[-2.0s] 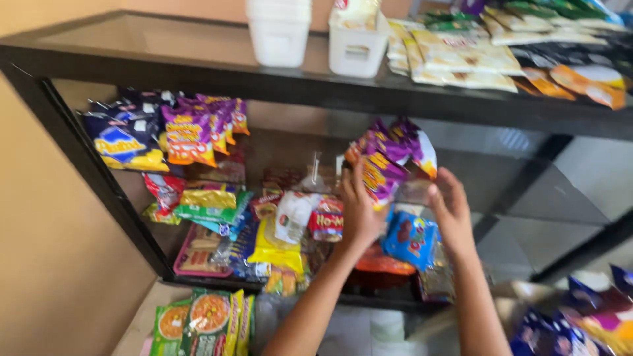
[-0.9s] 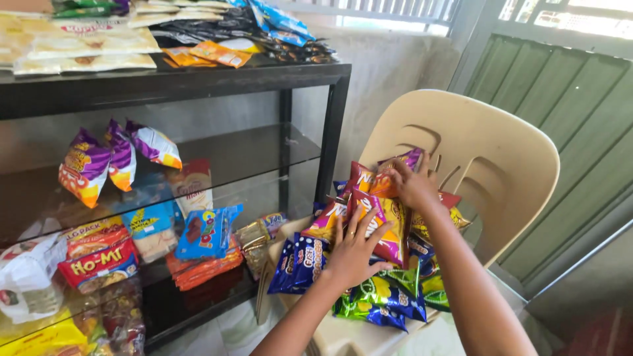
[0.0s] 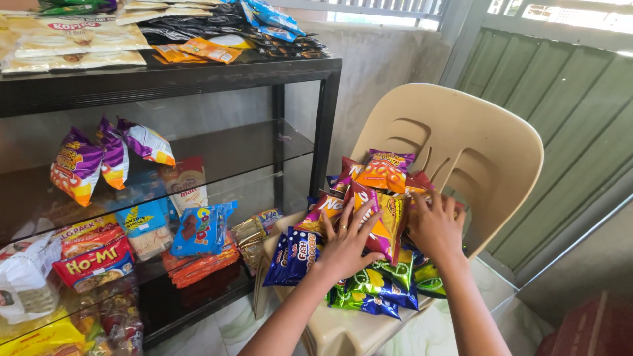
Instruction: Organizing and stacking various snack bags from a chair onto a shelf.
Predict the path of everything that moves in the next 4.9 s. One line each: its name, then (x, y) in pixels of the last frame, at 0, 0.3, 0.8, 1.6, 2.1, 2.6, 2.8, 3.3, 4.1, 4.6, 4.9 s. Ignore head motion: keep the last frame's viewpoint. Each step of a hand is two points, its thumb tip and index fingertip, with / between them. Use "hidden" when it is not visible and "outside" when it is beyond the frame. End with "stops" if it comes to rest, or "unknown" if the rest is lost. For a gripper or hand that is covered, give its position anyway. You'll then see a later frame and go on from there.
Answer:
purple and orange Cheese Rings bag: (76, 166) (76, 166) (76, 166) (115, 210) (369, 159) (426, 171) (386, 229) stops
purple and orange Cheese Rings bag: (113, 153) (113, 153) (113, 153) (113, 153) (113, 153) (113, 153) (113, 153) (113, 153) (77, 214) (166, 310) (217, 346)
left hand: (382, 259)/(379, 211) (337, 229)/(337, 194) (122, 254)/(108, 237) (123, 228)/(129, 217) (361, 191)/(355, 169) (399, 238)/(382, 199) (405, 242)/(383, 188) (265, 232)/(249, 199) (64, 283)/(75, 270) (157, 316)/(156, 303) (222, 343)/(209, 324)
right hand: (414, 216)/(416, 194) (364, 221)/(363, 192) (143, 241)/(120, 226) (168, 239)/(168, 220) (392, 178)/(395, 146) (396, 197)/(400, 168) (399, 192)/(398, 167) (268, 234)/(253, 202) (114, 248)/(90, 226) (202, 355)/(180, 337) outside/(229, 341)

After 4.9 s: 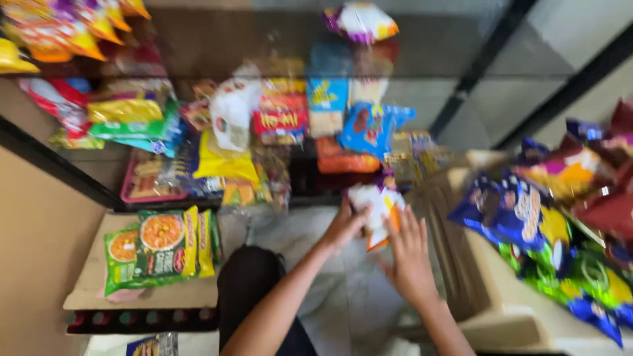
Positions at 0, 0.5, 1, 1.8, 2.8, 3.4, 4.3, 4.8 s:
purple and orange Cheese Rings bag: (378, 213) (390, 222) (489, 183) outside outside stops
purple and orange Cheese Rings bag: (361, 22) (361, 22) (361, 22) (361, 22) (361, 22) (369, 46) (367, 167) (390, 231)
left hand: (371, 210)/(359, 189) (351, 203)/(356, 204) (420, 168)/(415, 160) (569, 229)/outside (575, 260)/(601, 188) (345, 98)/(340, 74) (334, 168)/(362, 160) (368, 222)/(376, 211)
right hand: (379, 253)/(391, 215) (407, 237)/(394, 237) (440, 237)/(490, 186) outside outside (373, 97)/(371, 56) (425, 203)/(414, 178) (423, 235)/(417, 242)

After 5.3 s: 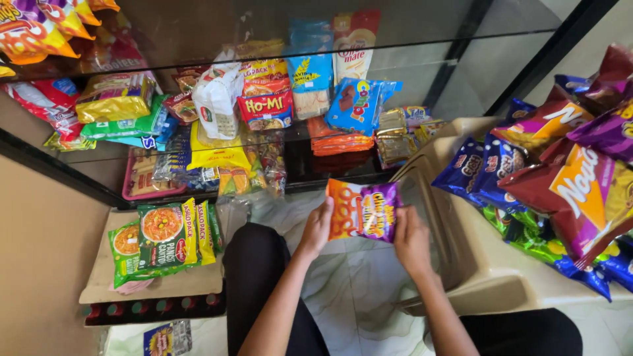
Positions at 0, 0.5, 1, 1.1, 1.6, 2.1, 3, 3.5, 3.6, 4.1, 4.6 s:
purple and orange Cheese Rings bag: (362, 211) (413, 154) outside outside outside outside stops
purple and orange Cheese Rings bag: (28, 30) (28, 30) (28, 30) (28, 30) (28, 30) (28, 30) outside outside outside (140, 26) (282, 44)
purple and orange Cheese Rings bag: (67, 18) (67, 18) (67, 18) (67, 18) (67, 18) (67, 18) (67, 18) (75, 33) (80, 33) (253, 43) (260, 31)
purple and orange Cheese Rings bag: outside outside outside outside outside outside outside (70, 3) (92, 11) (262, 2) outside
left hand: (329, 200)/(345, 204) (367, 171)/(376, 152) (632, 207)/outside (624, 206)/outside (627, 194)/outside (486, 149)/(505, 86) (87, 83)/(9, 36) (81, 83)/(19, 48) (84, 77)/(21, 52) (191, 61)/(136, 11) (304, 85)/(263, 10)
right hand: (402, 210)/(402, 216) (375, 206)/(422, 163) outside outside outside (499, 152)/(519, 101) (98, 27)/outside (70, 4)/(86, 6) (90, 11)/(99, 8) outside (341, 49)/(330, 40)

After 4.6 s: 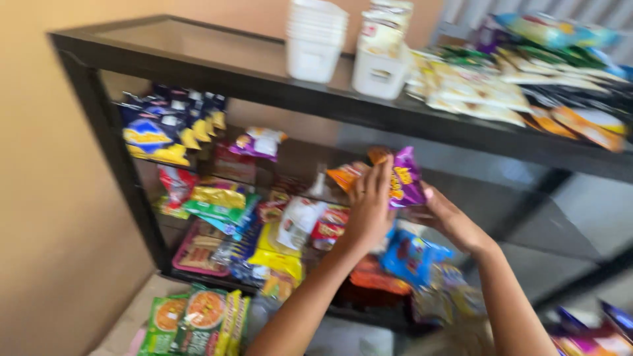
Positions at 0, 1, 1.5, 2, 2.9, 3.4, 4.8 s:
purple and orange Cheese Rings bag: (393, 180) outside outside outside outside stops
purple and orange Cheese Rings bag: (355, 161) (377, 150) stops
left hand: (393, 207)/(387, 159) outside outside outside outside outside (469, 296)/(460, 240)
right hand: (429, 192)/(416, 182) outside outside outside outside outside (482, 307)/(488, 268)

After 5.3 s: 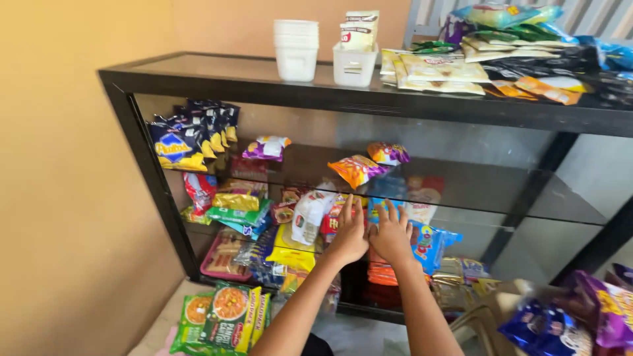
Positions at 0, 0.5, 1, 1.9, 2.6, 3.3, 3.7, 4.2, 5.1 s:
purple and orange Cheese Rings bag: (357, 170) (360, 173) (314, 225) (270, 310) (274, 318) (286, 329) (275, 326) (282, 333) (248, 340)
green and yellow pancit canton noodle packs: (222, 319) (222, 319) (222, 319) (222, 319) (222, 319) (206, 323) (198, 321) (196, 328) (179, 328)
left hand: (372, 227)/(356, 198) (347, 215)/(337, 192) (311, 234)/(296, 222) (246, 353)/(255, 341) outside/(251, 336) outside/(251, 325) outside/(242, 325) (227, 355)/(233, 315) (354, 214)/(353, 201)
right hand: (371, 228)/(377, 204) (351, 195)/(348, 187) (332, 249)/(341, 227) (288, 322)/(286, 292) (291, 327)/(307, 282) (283, 332)/(283, 321) (271, 333)/(273, 320) (286, 332)/(291, 324) (377, 197)/(367, 184)

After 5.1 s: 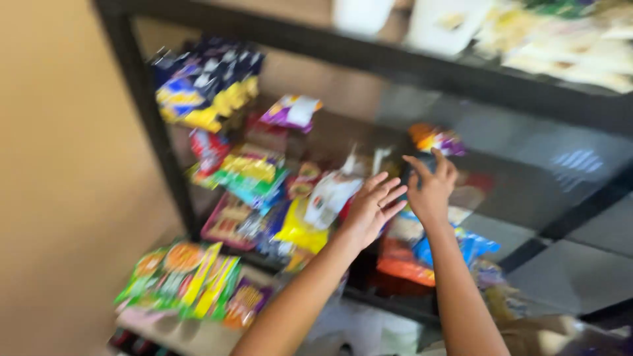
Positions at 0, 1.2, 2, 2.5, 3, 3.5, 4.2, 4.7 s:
purple and orange Cheese Rings bag: (437, 140) (257, 286) (288, 267) (279, 271) (257, 260) stops
purple and orange Cheese Rings bag: (291, 112) (291, 112) (291, 112) (291, 112) (291, 112) (280, 126) (234, 281) (221, 328)
left hand: (385, 189)/(385, 173) (245, 283)/(248, 271) (246, 296)/(250, 280) (273, 279)/(272, 268) (261, 271)/(260, 254) (281, 180)/(284, 168) (215, 288)/(212, 274) (212, 320)/(200, 314)
right hand: (417, 173)/(408, 155) (285, 277)/(284, 265) (303, 267)/(312, 259) (298, 281)/(313, 260) (266, 269)/(259, 264) (284, 143)/(292, 105) (265, 267)/(268, 252) (251, 314)/(255, 293)

